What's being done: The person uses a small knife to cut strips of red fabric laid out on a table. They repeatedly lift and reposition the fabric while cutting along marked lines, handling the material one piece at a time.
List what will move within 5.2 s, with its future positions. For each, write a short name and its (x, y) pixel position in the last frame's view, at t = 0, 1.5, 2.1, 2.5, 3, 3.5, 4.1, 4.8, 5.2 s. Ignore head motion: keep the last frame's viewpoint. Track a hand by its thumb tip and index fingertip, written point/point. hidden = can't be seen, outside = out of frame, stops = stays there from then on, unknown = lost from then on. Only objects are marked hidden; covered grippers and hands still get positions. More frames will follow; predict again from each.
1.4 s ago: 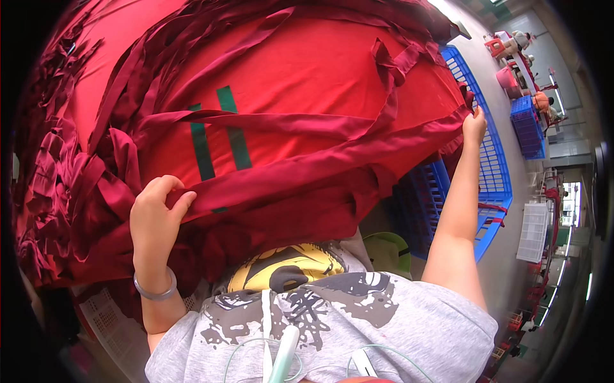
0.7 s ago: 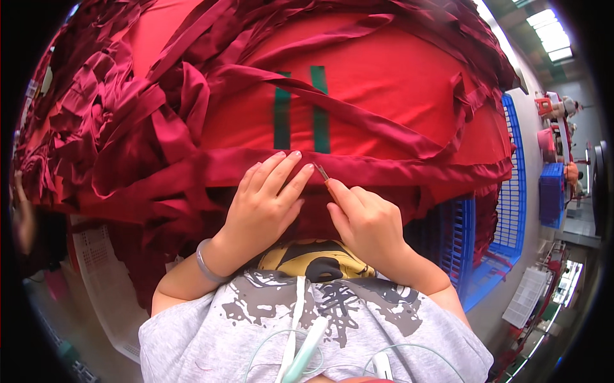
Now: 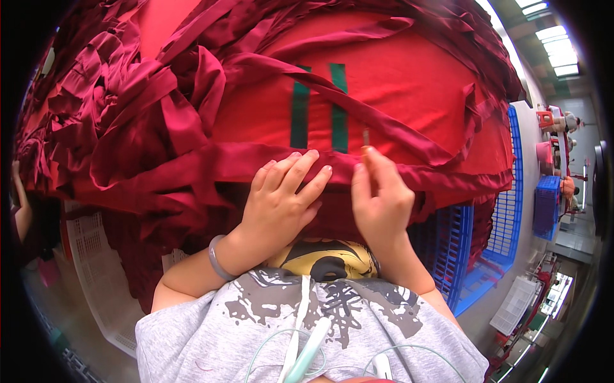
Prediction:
small orange-handled seam ripper knife: (366, 148) (340, 177) (337, 178) (363, 150) (328, 163) (361, 167) (478, 157) (492, 176) hidden
dark red satin strip: (331, 168) (327, 166) (325, 166) (329, 167) (321, 169) (332, 170) (207, 205) hidden hidden
dark red satin strip: (341, 98) (341, 98) (341, 98) (341, 98) (341, 98) (341, 98) (341, 98) (364, 168) (332, 147)
left hand: (313, 203)/(327, 170) (309, 197)/(322, 166) (307, 196)/(323, 166) (308, 199)/(319, 166) (305, 186)/(309, 157) (322, 178)/(315, 167) (104, 148)/(88, 131) (278, 172)/(279, 170) (176, 150)/(170, 146)
right hand: (360, 165)/(369, 148) (341, 194)/(344, 175) (339, 200)/(342, 181) (355, 171)/(359, 147) (329, 163)/(336, 161) (352, 164)/(361, 159) (465, 144)/(466, 153) (508, 169)/(499, 146) (516, 169)/(513, 167)

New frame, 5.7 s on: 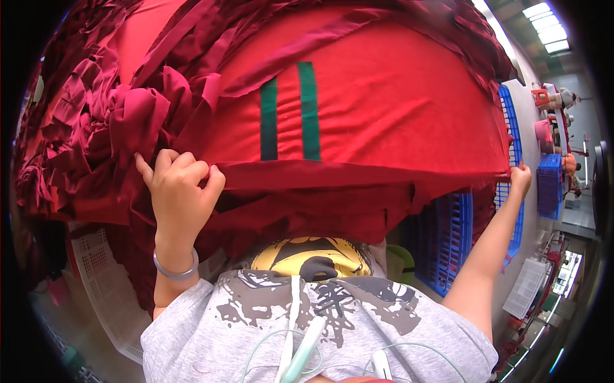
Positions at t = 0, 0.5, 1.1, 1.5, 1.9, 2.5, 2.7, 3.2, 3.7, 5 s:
small orange-handled seam ripper knife: hidden hidden hidden (409, 140) (315, 174) (302, 173) (316, 161) (310, 151) (304, 168) (321, 142)
dark red satin strip: (317, 173) (318, 168) (326, 166) (305, 169) (313, 168) (305, 167) stops
left hand: (210, 168)/(202, 180) (251, 186)/(265, 165) (278, 198)/(290, 172) (283, 197)/(293, 169) (287, 196)/(302, 170) (286, 197)/(288, 166) (283, 196)/(289, 167) (284, 194)/(289, 166) (284, 198)/(296, 169) (286, 201)/(292, 166)
right hand: (515, 168)/(520, 164) (514, 154)/(514, 150) (500, 160)/(500, 160) (398, 160)/(410, 128) (323, 206)/(321, 176) (308, 201)/(304, 176) (314, 189)/(315, 164) (310, 179)/(313, 152) (309, 192)/(307, 165) (324, 165)/(321, 146)

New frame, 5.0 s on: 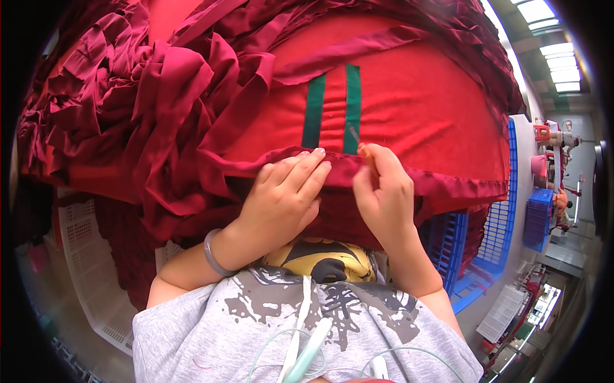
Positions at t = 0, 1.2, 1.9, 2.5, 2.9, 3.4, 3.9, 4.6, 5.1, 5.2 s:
small orange-handled seam ripper knife: (361, 146) (446, 178) (481, 159) (518, 194) (521, 193) (348, 162) (359, 153) (335, 167) (343, 173) (344, 164)
dark red satin strip: (338, 169) (161, 186) hidden hidden hidden hidden hidden hidden hidden hidden
dark red satin strip: (341, 53) (341, 53) (340, 169) (322, 165) (330, 163) (326, 162) (338, 165) stops
left hand: (312, 198)/(328, 165) (306, 103)/(315, 81) (189, 247)/(181, 216) (196, 132)/(179, 144) (235, 153)/(242, 134) (312, 197)/(322, 161) (323, 204)/(333, 163) (324, 199)/(322, 158) (329, 203)/(327, 161) (330, 204)/(328, 163)
right hand: (359, 169)/(361, 150) (415, 171)/(423, 195) (478, 148)/(466, 123) (505, 188)/(507, 188) (519, 182)/(516, 184) (361, 194)/(362, 163) (360, 177)/(367, 156) (339, 194)/(340, 170) (347, 197)/(348, 174) (347, 189)/(349, 166)

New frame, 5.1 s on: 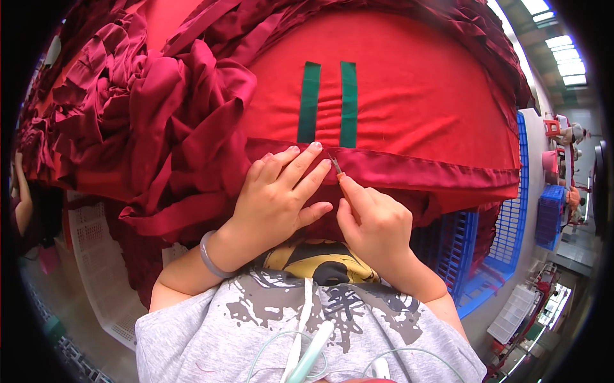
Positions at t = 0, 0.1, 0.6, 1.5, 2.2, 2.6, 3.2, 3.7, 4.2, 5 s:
small orange-handled seam ripper knife: (340, 173) (340, 164) (336, 162) (344, 176) (338, 170) (359, 144) (330, 152) (359, 131) (437, 155) (464, 205)
dark red satin strip: (334, 165) (334, 165) (334, 163) (334, 164) (336, 164) (335, 163) (328, 167) (335, 164) (129, 194) hidden
bundle of dark red satin strips: (288, 11) (288, 11) (288, 11) (288, 11) (288, 11) (288, 11) (288, 11) (288, 11) (288, 11) (343, 18)
left hand: (326, 204)/(323, 162) (327, 205)/(324, 163) (324, 204)/(325, 163) (322, 202)/(327, 165) (321, 206)/(325, 168) (321, 207)/(326, 166) (321, 207)/(326, 169) (320, 200)/(325, 167) (50, 177)/(40, 190) (292, 88)/(299, 68)
right hand: (345, 197)/(345, 173) (344, 190)/(346, 166) (338, 189)/(339, 164) (349, 197)/(349, 175) (344, 194)/(342, 170) (358, 162)/(360, 144) (339, 150)/(335, 146) (355, 138)/(360, 141) (418, 151)/(425, 163) (444, 186)/(450, 208)

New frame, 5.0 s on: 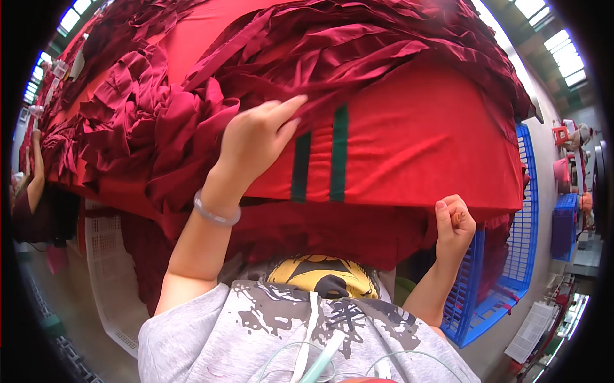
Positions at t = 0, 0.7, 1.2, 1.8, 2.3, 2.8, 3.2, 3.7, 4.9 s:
small orange-handled seam ripper knife: (458, 217) (431, 220) (412, 202) (525, 215) (532, 211) (538, 208) (537, 197) hidden (344, 196)
dark red satin strip: hidden (337, 96) (355, 202) (342, 185) (318, 212) (328, 211) (344, 188) (338, 182) (336, 187)
left hand: (291, 119)/(296, 101) (298, 117)/(301, 96) (270, 235)/(283, 229) (148, 177)/(152, 165) (192, 189)/(206, 159) (261, 215)/(265, 211) (239, 173)/(221, 182) (248, 190)/(244, 175) (318, 211)/(329, 181)
right hand: (437, 201)/(444, 222) (410, 204)/(423, 226) (401, 183)/(364, 169) (537, 198)/(536, 196) (510, 186)/(512, 190) (527, 190)/(529, 189) (524, 189)/(538, 191) (521, 193)/(525, 182) (347, 220)/(347, 192)

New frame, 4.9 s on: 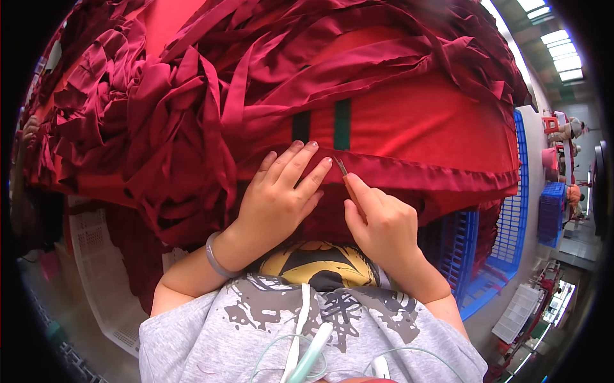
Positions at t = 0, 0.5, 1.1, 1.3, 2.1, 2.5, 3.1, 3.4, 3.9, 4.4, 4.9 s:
small orange-handled seam ripper knife: (346, 176) (344, 177) (348, 161) (331, 176) (332, 167) (336, 176) (385, 155) (423, 188) (416, 215) hidden hidden
dark red satin strip: (336, 167) (336, 167) (334, 166) (334, 166) (333, 166) (332, 166) (325, 183) (172, 202) hidden hidden hidden
dark red satin strip: hidden hidden hidden hidden hidden hidden hidden hidden (353, 146) (348, 181) (333, 167)
left hand: (316, 193)/(329, 160) (319, 199)/(330, 162) (315, 200)/(325, 159) (308, 199)/(318, 159) (306, 195)/(323, 165) (306, 197)/(325, 166) (287, 198)/(294, 185) (98, 180)/(86, 170) (323, 180)/(325, 144) (152, 234)/(145, 223) (250, 161)/(241, 150)
right hand: (349, 203)/(350, 172) (348, 199)/(349, 173) (349, 184)/(353, 159) (334, 199)/(335, 174) (335, 191)/(337, 166) (339, 196)/(341, 172) (377, 164)/(384, 158) (396, 170)/(412, 189) (382, 193)/(395, 215) (503, 143)/(490, 121) (530, 174)/(528, 176)

